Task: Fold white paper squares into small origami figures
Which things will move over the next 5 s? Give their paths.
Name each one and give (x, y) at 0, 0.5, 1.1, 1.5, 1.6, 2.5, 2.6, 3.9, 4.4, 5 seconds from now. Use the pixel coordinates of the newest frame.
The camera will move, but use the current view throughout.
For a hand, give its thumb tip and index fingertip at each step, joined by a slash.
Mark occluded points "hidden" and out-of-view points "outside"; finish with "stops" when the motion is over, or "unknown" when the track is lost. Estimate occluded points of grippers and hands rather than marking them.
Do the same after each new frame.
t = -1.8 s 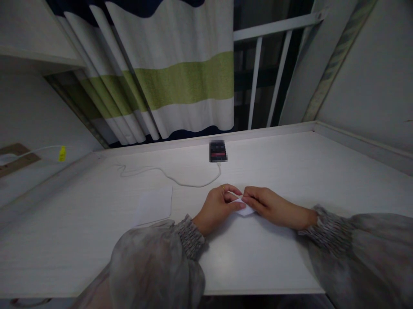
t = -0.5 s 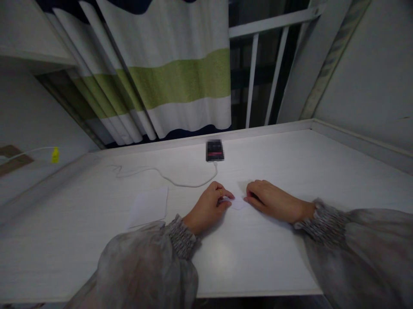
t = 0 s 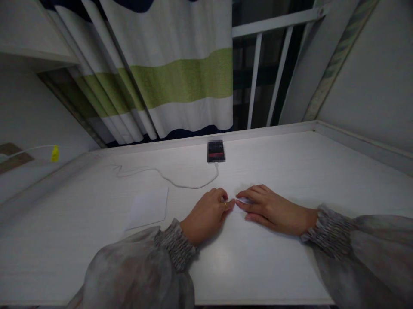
left hand: (233, 207)/(235, 207) (226, 221)/(228, 209) (229, 214)/(235, 206) (231, 213)/(237, 212) (231, 213)/(236, 213) (227, 210)/(232, 211) (226, 209)/(231, 212) (230, 207)/(230, 211) stops
right hand: (246, 218)/(233, 207) (257, 210)/(244, 204) (245, 213)/(244, 211) (242, 215)/(239, 215) (241, 214)/(239, 216) (240, 211)/(239, 216) (239, 211)/(239, 216) (241, 205)/(241, 211) stops

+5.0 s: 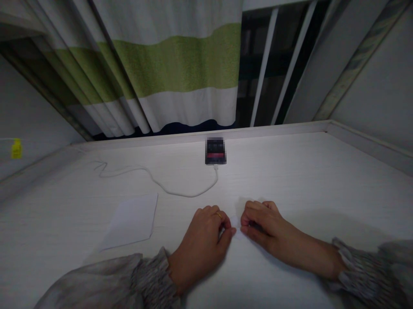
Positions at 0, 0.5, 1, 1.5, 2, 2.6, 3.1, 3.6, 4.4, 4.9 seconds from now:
small folded white origami paper: (236, 226) (236, 225) (236, 225) (236, 225) (237, 226) (237, 227) (239, 229) (240, 230) (240, 230) (244, 236)
left hand: (232, 229)/(230, 232) (233, 229)/(230, 231) (233, 232)/(229, 232) (233, 231)/(230, 231) (233, 231)/(230, 228) (228, 232)/(228, 230) (228, 232)/(228, 231) (229, 230)/(231, 228) (232, 243)/(243, 235) (231, 246)/(248, 242)
right hand: (244, 225)/(246, 233) (244, 223)/(246, 232) (245, 227)/(245, 233) (246, 226)/(246, 234) (250, 228)/(242, 230) (254, 238)/(234, 245) (265, 241)/(249, 250) (267, 239)/(254, 252) (266, 278)/(233, 264) (252, 247)/(251, 247)

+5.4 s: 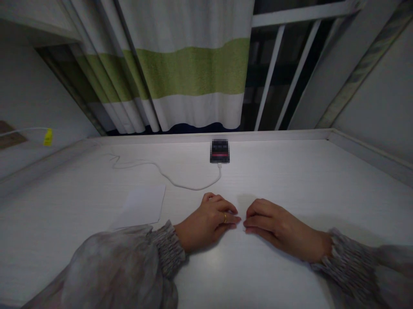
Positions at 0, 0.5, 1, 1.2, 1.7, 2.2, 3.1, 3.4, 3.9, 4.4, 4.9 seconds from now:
right hand: (246, 229)/(243, 230) (246, 222)/(243, 228) (247, 222)/(244, 228) (248, 222)/(245, 229) (246, 219)/(245, 225) (247, 221)/(247, 225) (246, 221)/(248, 225) (245, 220)/(247, 226) (248, 219)/(250, 223) stops

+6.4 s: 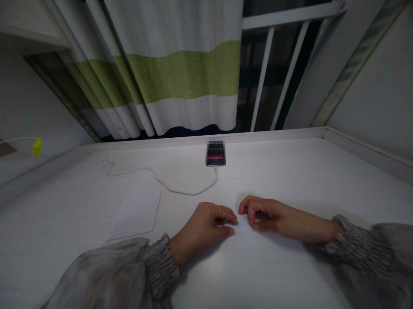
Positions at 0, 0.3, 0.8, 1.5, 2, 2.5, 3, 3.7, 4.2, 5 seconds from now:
small folded white origami paper: (243, 224) (239, 226) (241, 225) (247, 225) (244, 223) (244, 226) (242, 225) (239, 222) (239, 223) (241, 235)
left hand: (234, 232)/(240, 226) (235, 231)/(240, 229) (234, 232)/(240, 226) (232, 247)/(247, 234) (236, 250)/(246, 236) (241, 252)/(247, 236) (242, 240)/(244, 232) (236, 227)/(236, 222) (235, 226)/(236, 225) (239, 244)/(239, 240)
right hand: (252, 223)/(253, 226) (249, 233)/(236, 232) (254, 236)/(245, 246) (261, 231)/(264, 244) (254, 228)/(247, 232) (254, 238)/(245, 228) (252, 228)/(243, 230) (255, 230)/(243, 227) (250, 228)/(244, 231) (249, 238)/(245, 244)

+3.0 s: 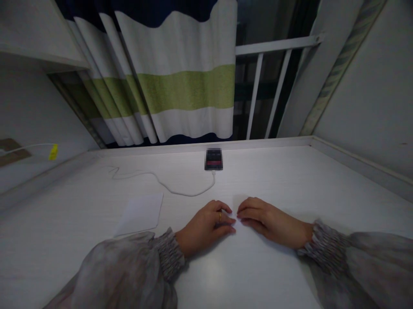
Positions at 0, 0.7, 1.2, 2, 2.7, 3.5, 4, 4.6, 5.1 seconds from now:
small folded white origami paper: (236, 220) (232, 216) (233, 217) (234, 228) (232, 233) (232, 230) (232, 228) (231, 226) (230, 225)
left hand: (235, 232)/(237, 226) (230, 221)/(230, 217) (229, 220)/(230, 219) (232, 234)/(233, 232) (230, 229)/(232, 229) (227, 233)/(234, 228) (226, 231)/(231, 232) (228, 230)/(229, 232) (228, 231)/(227, 230)
right hand: (244, 222)/(236, 224) (245, 222)/(236, 220) (241, 220)/(237, 223) (241, 229)/(238, 235) (235, 238)/(235, 237) (238, 230)/(236, 236) (237, 226)/(238, 234) (236, 225)/(237, 231) (237, 226)/(236, 230)

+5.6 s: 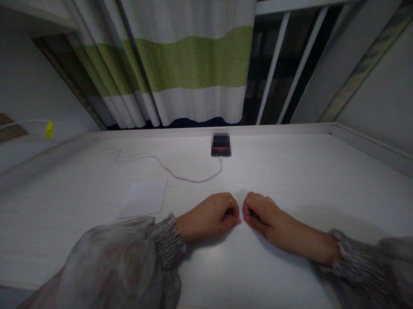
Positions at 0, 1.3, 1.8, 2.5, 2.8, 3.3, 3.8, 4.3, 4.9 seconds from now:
small folded white origami paper: (241, 215) (242, 218) (245, 217) (245, 216) (244, 216) (246, 217) (241, 215) (238, 220) (242, 224)
left hand: (239, 222)/(238, 221) (236, 223)/(238, 218) (236, 223)/(238, 218) (238, 222)/(237, 218) (232, 223)/(234, 216) (231, 223)/(237, 216) (229, 204)/(235, 204) (234, 214)/(245, 198) (237, 223)/(240, 222)
right hand: (248, 215)/(248, 220) (250, 216)/(248, 221) (257, 219)/(252, 216) (260, 234)/(244, 229) (263, 231)/(250, 232) (262, 218)/(249, 218) (254, 233)/(249, 228) (254, 239)/(241, 234) (253, 223)/(250, 224)

